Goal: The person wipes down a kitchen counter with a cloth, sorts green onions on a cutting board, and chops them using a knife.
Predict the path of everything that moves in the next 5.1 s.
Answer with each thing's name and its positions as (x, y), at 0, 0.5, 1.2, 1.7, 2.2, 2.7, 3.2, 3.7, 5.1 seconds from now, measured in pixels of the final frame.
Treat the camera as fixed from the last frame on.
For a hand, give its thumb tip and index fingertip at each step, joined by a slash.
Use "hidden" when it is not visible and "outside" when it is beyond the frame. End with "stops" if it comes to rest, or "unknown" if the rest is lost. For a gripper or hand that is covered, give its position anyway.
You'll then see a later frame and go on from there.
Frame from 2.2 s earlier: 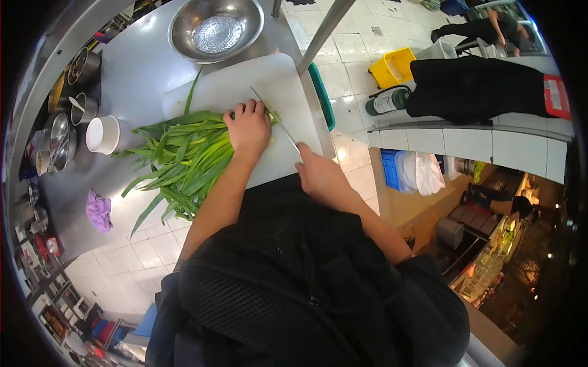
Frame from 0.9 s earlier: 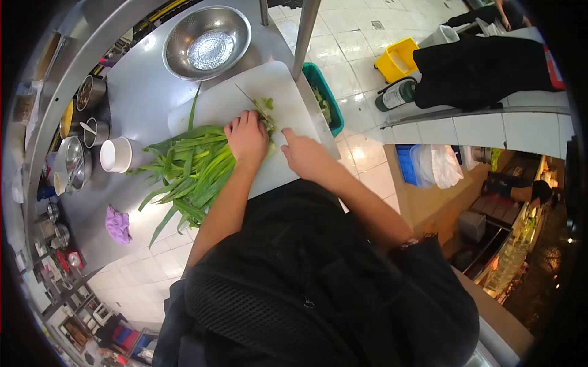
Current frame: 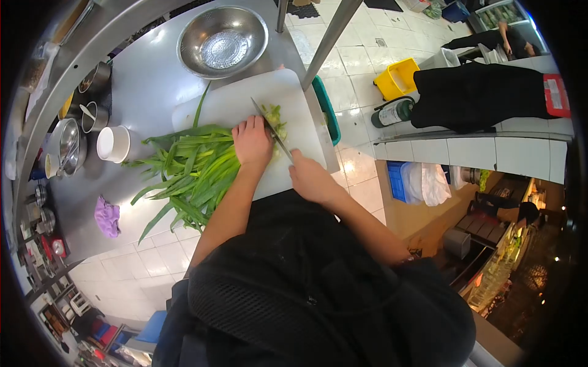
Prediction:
kitchen knife: (273, 131) (272, 123) (274, 139) (259, 122) (260, 122) stops
bunch of green onions: (198, 168) (196, 169) (197, 168) (199, 167) (201, 168) (217, 170) (209, 164) (206, 167) (215, 165)
left hand: (265, 126)/(261, 120) (261, 134)/(259, 126) (261, 133)/(257, 125) (260, 130)/(257, 123) (261, 132)/(258, 125) (243, 119)/(225, 104) (163, 134)/(158, 131) (165, 136)/(166, 137) (194, 85)/(200, 99)
right hand: (293, 166)/(295, 159) (287, 154)/(292, 143) (296, 174)/(298, 163) (281, 154)/(286, 144) (279, 154)/(282, 149) (281, 153)/(284, 145) stops

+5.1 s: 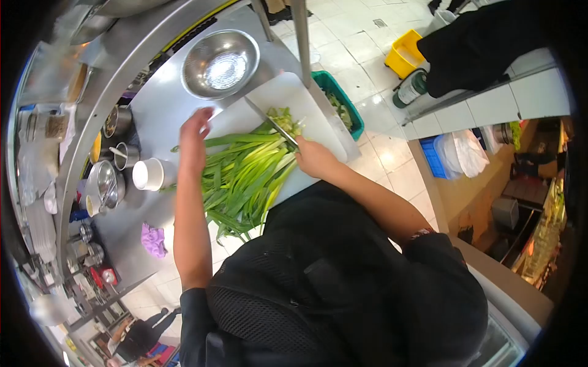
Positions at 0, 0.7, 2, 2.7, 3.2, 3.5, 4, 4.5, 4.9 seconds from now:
kitchen knife: (274, 124) (277, 125) (273, 135) (277, 139) (268, 127) (282, 135) (287, 129) (286, 130) (279, 142)
bunch of green onions: (239, 174) (239, 174) (226, 183) (223, 182) (226, 178) (220, 179) stops
left hand: (200, 108)/(209, 118) (253, 108)/(250, 92) (266, 134)/(260, 130) (265, 134)/(259, 128) (288, 176)/(264, 126) (266, 161)/(259, 130) (281, 147)/(257, 125) (258, 135)/(256, 130) (264, 138)/(262, 133)
right hand: (297, 152)/(300, 142) (297, 151)/(298, 141) (302, 167)/(305, 157) (306, 168)/(308, 159) (296, 147)/(296, 141) (311, 155)/(311, 145) (311, 155)/(315, 145) (308, 159)/(313, 148) (307, 176)/(309, 167)

